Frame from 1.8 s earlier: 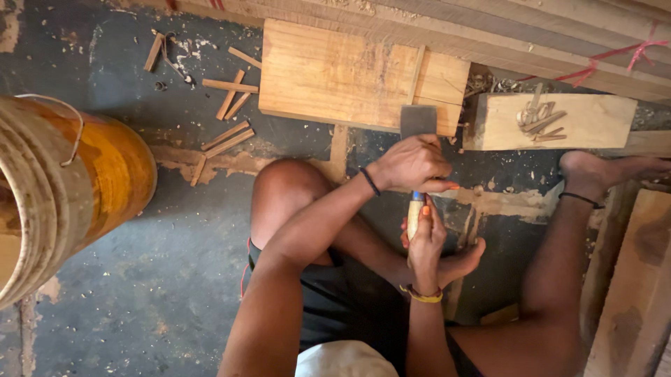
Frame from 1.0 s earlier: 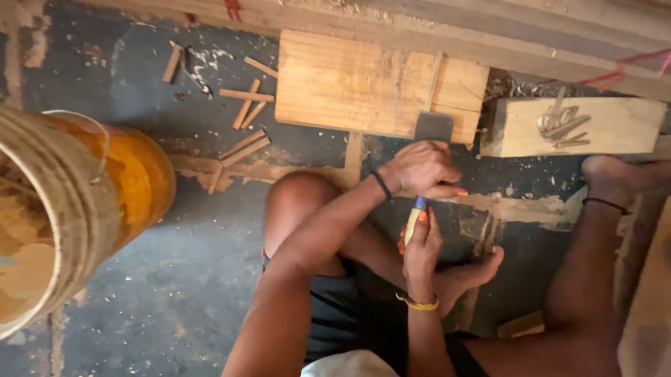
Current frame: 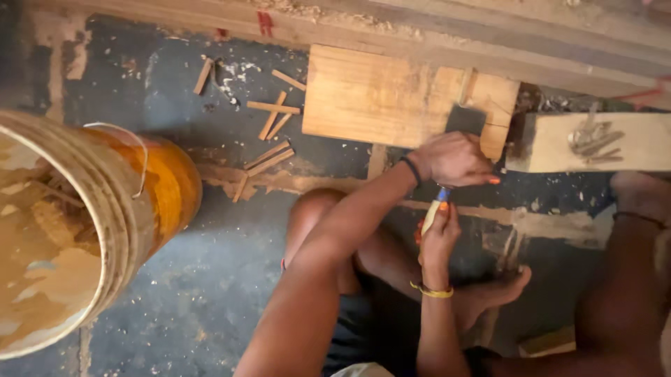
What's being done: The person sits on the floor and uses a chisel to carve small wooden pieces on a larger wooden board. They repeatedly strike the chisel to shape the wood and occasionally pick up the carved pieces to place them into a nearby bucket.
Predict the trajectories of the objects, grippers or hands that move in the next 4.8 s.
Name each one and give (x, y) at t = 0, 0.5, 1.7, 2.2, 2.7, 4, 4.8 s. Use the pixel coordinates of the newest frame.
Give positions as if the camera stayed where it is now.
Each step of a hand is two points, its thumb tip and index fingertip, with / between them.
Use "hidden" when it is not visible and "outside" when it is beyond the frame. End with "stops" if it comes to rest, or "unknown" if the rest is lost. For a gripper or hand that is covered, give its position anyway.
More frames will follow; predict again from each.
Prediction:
wide chisel with pale handle and blue collar: (450, 172) (451, 156) (446, 157) (449, 152) (448, 144) (457, 152) (462, 187)
left hand: (490, 175)/(477, 169) (491, 173)/(468, 163) (495, 166)/(467, 157) (495, 168)/(469, 155) (491, 156)/(476, 147) (432, 140)/(430, 128) (440, 125)/(436, 85)
right hand: (445, 199)/(434, 198) (446, 188)/(433, 193) (443, 188)/(432, 193) (448, 184)/(434, 191) (446, 183)/(433, 196) (453, 184)/(442, 192) (449, 223)/(456, 210)

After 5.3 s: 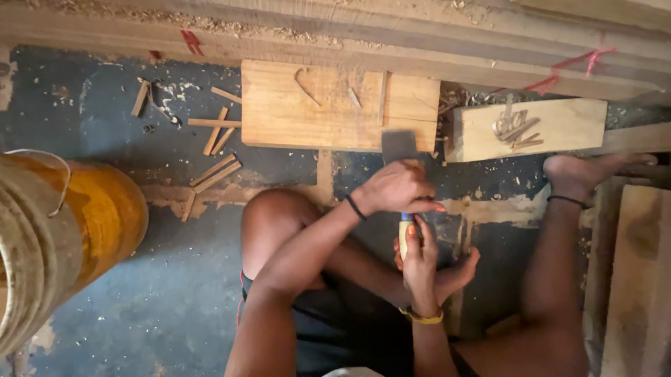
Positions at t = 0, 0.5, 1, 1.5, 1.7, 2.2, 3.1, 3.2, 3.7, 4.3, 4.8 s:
wide chisel with pale handle and blue collar: (405, 194) (402, 191) (399, 188) (394, 179) (394, 174) (397, 155) (433, 153) (441, 163) (441, 193) (417, 194) (399, 193)
left hand: (438, 213)/(428, 195) (437, 204)/(409, 197) (436, 199)/(409, 191) (427, 186)/(408, 180) (427, 177)/(407, 173) (431, 159)/(417, 156) (393, 138)/(388, 110) (389, 129)/(381, 99) (382, 134)/(374, 108) (393, 144)/(383, 99) (434, 203)/(412, 192)
right hand: (411, 230)/(411, 216) (413, 225)/(408, 214) (402, 222)/(401, 214) (389, 211)/(386, 209) (390, 204)/(386, 204) (393, 184)/(388, 190) (432, 186)/(417, 184) (443, 195)/(428, 197) (446, 225)/(429, 221) (420, 224)/(411, 226) (410, 227)/(399, 223)

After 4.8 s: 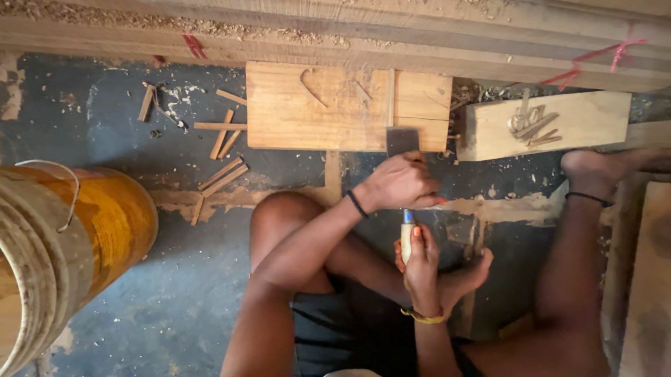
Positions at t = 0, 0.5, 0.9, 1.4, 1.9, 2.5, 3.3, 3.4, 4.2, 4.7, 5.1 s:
wide chisel with pale handle and blue collar: (407, 193) (402, 189) (401, 189) (402, 188) (402, 189) (396, 185) (395, 167) (397, 163) (405, 132) (419, 132) (444, 176)
left hand: (442, 205)/(420, 193) (438, 198)/(414, 190) (439, 197)/(415, 189) (439, 195)/(415, 189) (440, 192)/(415, 185) (434, 187)/(414, 178) (428, 170)/(414, 160) (431, 165)/(419, 156) (439, 123)/(447, 105) (413, 166)/(415, 144) (391, 134)/(390, 105)
right hand: (418, 227)/(407, 223) (413, 220)/(398, 223) (414, 220)/(398, 221) (413, 219)/(398, 223) (414, 218)/(400, 224) (398, 217)/(388, 223) (396, 200)/(387, 203) (396, 194)/(386, 199) (405, 158)/(395, 167) (429, 166)/(413, 171) (441, 208)/(431, 207)

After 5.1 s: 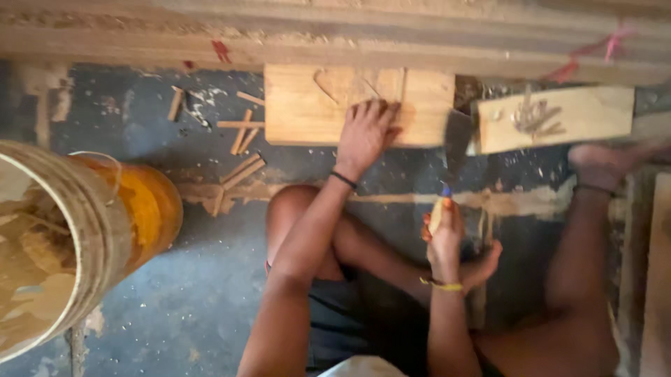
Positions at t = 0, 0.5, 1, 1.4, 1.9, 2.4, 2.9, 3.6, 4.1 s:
wide chisel with pale handle and blue collar: (451, 172) (439, 174) (440, 182) (420, 190) (417, 185) (418, 185) (418, 183) (414, 178) (408, 178)
left hand: (397, 132)/(395, 105) (393, 125)/(385, 109) (401, 129)/(390, 92) (447, 209)/(450, 180) (444, 199)/(424, 184) (446, 195)/(424, 183) (446, 191)/(423, 180) (444, 172)/(431, 172) (440, 176)/(428, 176)
right hand: (448, 203)/(439, 203) (432, 207)/(430, 212) (439, 214)/(431, 215) (430, 223)/(420, 219) (432, 220)/(421, 215) (432, 218)/(422, 213) (430, 216)/(419, 218) (428, 209)/(419, 213) (411, 208)/(402, 212)

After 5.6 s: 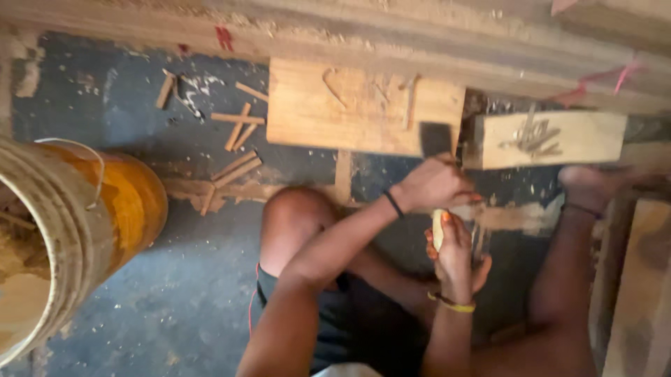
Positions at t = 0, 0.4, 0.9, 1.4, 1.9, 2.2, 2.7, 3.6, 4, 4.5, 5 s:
wide chisel with pale handle and blue collar: (438, 186) (432, 196) (428, 195) (426, 193) (426, 192) (430, 193) (422, 193) (428, 195) (427, 193) (426, 194) (421, 188)
left hand: (478, 199)/(466, 193) (471, 211)/(448, 203) (465, 207)/(441, 200) (466, 204)/(439, 199) (463, 203)/(437, 199) (468, 207)/(440, 200) (461, 209)/(437, 197) (467, 217)/(440, 202) (468, 216)/(440, 202) (465, 198)/(456, 194) (458, 195)/(437, 192)
right hand: (448, 213)/(436, 212) (477, 236)/(436, 225) (438, 224)/(425, 225) (438, 223)/(425, 225) (435, 223)/(422, 225) (438, 225)/(426, 226) (431, 223)/(418, 224) (437, 226)/(425, 226) (436, 224)/(423, 226) (433, 226)/(421, 232) (421, 217)/(410, 221)

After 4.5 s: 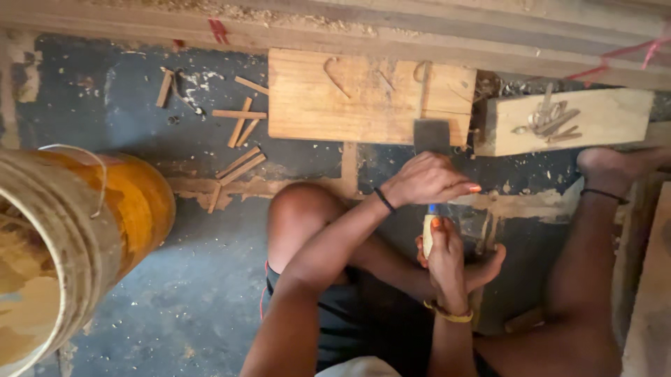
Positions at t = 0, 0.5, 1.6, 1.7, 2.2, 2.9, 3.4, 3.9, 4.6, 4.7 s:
wide chisel with pale handle and blue collar: (432, 188) (428, 181) (435, 133) (437, 134) (463, 175) (439, 180) (436, 178) (432, 168) (431, 147) (433, 150)
left hand: (473, 193)/(464, 189) (466, 189)/(444, 186) (479, 142)/(467, 136) (483, 137)/(466, 133) (501, 189)/(481, 181) (478, 191)/(451, 184) (474, 180)/(458, 176) (473, 174)/(458, 168) (472, 158)/(454, 153) (472, 152)/(460, 150)
right hand: (440, 221)/(428, 227) (427, 211)/(417, 215) (437, 162)/(424, 170) (445, 163)/(427, 169) (469, 207)/(453, 211) (448, 211)/(436, 215) (434, 206)/(425, 215) (430, 199)/(421, 206) (431, 183)/(421, 189) (429, 179)/(419, 189)

